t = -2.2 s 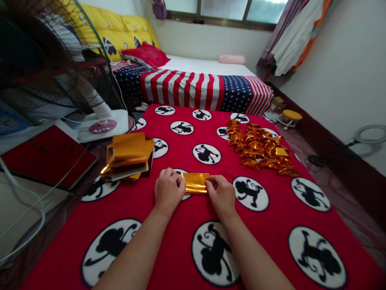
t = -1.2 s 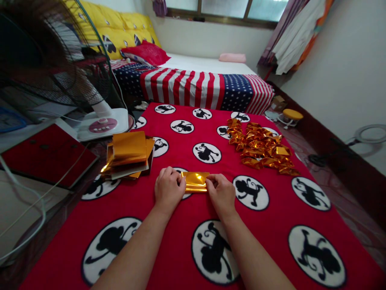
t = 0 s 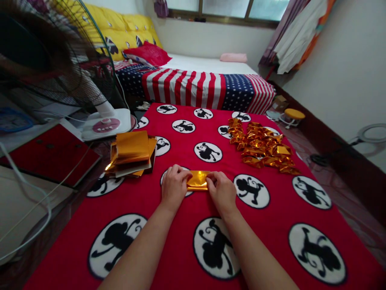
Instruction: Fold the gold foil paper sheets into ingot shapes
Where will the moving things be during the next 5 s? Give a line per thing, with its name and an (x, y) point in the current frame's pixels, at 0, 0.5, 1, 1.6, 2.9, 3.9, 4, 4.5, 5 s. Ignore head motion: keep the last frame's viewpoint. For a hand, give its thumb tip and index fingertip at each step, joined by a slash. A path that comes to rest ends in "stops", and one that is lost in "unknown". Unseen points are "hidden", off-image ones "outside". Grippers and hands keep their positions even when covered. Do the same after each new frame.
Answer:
left hand: (187, 176)/(191, 176) (193, 183)/(192, 176) (191, 187)/(192, 176) (194, 185)/(192, 176) (194, 186)/(190, 177) (189, 186)/(191, 179) (190, 187)/(191, 177) (190, 188)/(191, 177) (221, 202)/(217, 177)
right hand: (210, 178)/(208, 178) (200, 179)/(209, 176) (196, 185)/(208, 177) (209, 187)/(208, 178) (206, 185)/(207, 178) (180, 207)/(189, 176) (186, 204)/(194, 175) (191, 204)/(198, 177) (197, 203)/(195, 181)

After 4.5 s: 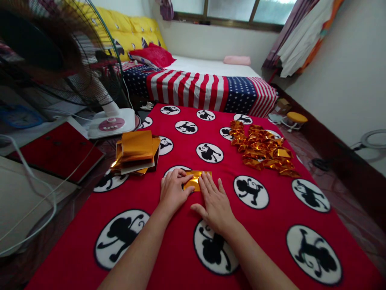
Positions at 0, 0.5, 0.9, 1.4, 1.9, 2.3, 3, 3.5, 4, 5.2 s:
gold foil paper sheet: (195, 180) (193, 179) (200, 177) (195, 179) (200, 181) (197, 180) (199, 176) (201, 178) (203, 179) (199, 174)
left hand: (192, 187)/(193, 176) (221, 202)/(218, 178) (205, 197)/(201, 175) (187, 186)/(191, 173) (187, 186)/(191, 173) (187, 186)/(187, 169) (193, 169)/(190, 164) (191, 170)/(187, 160) (194, 174)/(195, 168) (189, 170)/(191, 162)
right hand: (192, 203)/(199, 176) (198, 202)/(196, 180) (197, 201)/(199, 178) (195, 190)/(197, 175) (218, 183)/(222, 169) (211, 176)/(219, 168) (209, 176)/(214, 165) (214, 171)/(212, 176) (216, 171)/(213, 174) (216, 183)/(208, 172)

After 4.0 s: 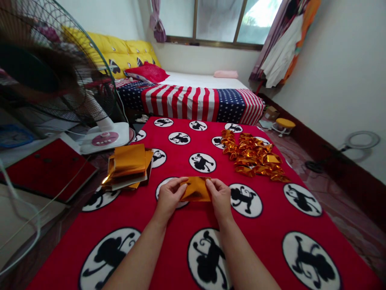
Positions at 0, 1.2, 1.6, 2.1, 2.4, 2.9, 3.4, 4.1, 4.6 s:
gold foil paper sheet: (196, 189) (191, 185) (187, 183) (189, 186) stops
left hand: (187, 185)/(188, 179) (181, 182)/(183, 173) (180, 181)/(176, 165) (179, 186)/(183, 176) (178, 186)/(185, 187) (181, 187)/(181, 192) (180, 187)/(180, 195) (181, 191)/(181, 196) (181, 194)/(178, 197)
right hand: (207, 181)/(206, 184) (208, 193)/(200, 182) (205, 193)/(196, 188) (202, 197)/(196, 197) (201, 191)/(197, 190) (203, 189)/(200, 189) (202, 190)/(204, 194) stops

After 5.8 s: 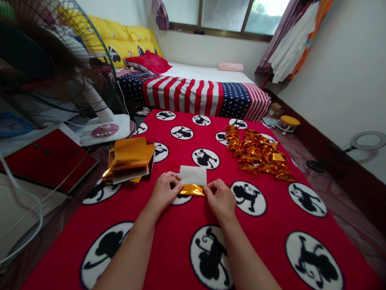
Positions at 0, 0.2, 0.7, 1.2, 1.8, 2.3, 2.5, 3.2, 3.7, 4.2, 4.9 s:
left hand: (182, 184)/(179, 189) (180, 183)/(180, 189) (180, 184)/(178, 189) (179, 184)/(178, 190) (179, 184)/(178, 189) (179, 184)/(178, 189) (178, 184)/(178, 189) (178, 185)/(185, 185) (187, 185)/(187, 186) (188, 191)/(187, 187) (178, 191)/(187, 186)
right hand: (207, 187)/(208, 192) (208, 187)/(208, 191) (209, 188)/(209, 192) (210, 189)/(210, 194) (210, 189)/(209, 193) (209, 188)/(210, 193) (209, 188)/(209, 193) (208, 188)/(204, 188) (201, 187)/(202, 189) (196, 190)/(202, 190) (205, 194)/(202, 189)

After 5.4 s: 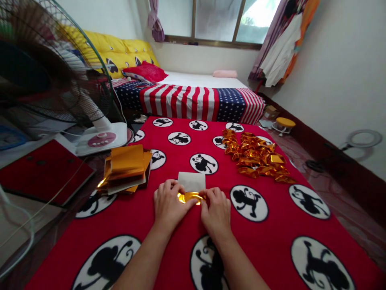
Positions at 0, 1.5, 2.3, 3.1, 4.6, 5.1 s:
left hand: (193, 199)/(184, 194) (189, 201)/(183, 194) (187, 200)/(183, 194) (175, 199)/(183, 193) (175, 189)/(175, 188) (183, 190)/(176, 187)
right hand: (204, 200)/(201, 196) (208, 201)/(200, 195) (204, 202)/(200, 195) (200, 201)/(200, 195) (205, 194)/(205, 194) (202, 192)/(205, 193)

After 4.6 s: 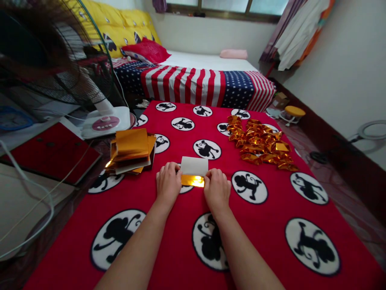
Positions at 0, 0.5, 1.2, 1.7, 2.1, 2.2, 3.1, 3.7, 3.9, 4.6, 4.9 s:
gold foil paper sheet: (194, 172) (194, 172) (196, 172) (204, 163) (208, 158) (207, 158) (200, 160) (188, 166) (196, 161) (192, 185) (193, 183)
left hand: (179, 172)/(179, 171) (186, 173)/(180, 170) (184, 168)/(180, 165) (186, 169)/(188, 167) (183, 167)/(180, 159) (184, 168)/(180, 158) (186, 170)/(182, 156) (183, 166)/(176, 154) (181, 166)/(173, 154) (184, 171)/(188, 166) (180, 174)/(189, 166)
right hand: (207, 177)/(208, 178) (205, 176)/(207, 177) (206, 170)/(209, 172) (214, 167)/(218, 177) (214, 167)/(214, 169) (212, 168)/(213, 166) (207, 170)/(208, 170) (204, 178)/(201, 165) (209, 171)/(213, 161) (207, 172)/(206, 165) (207, 176)/(203, 169)

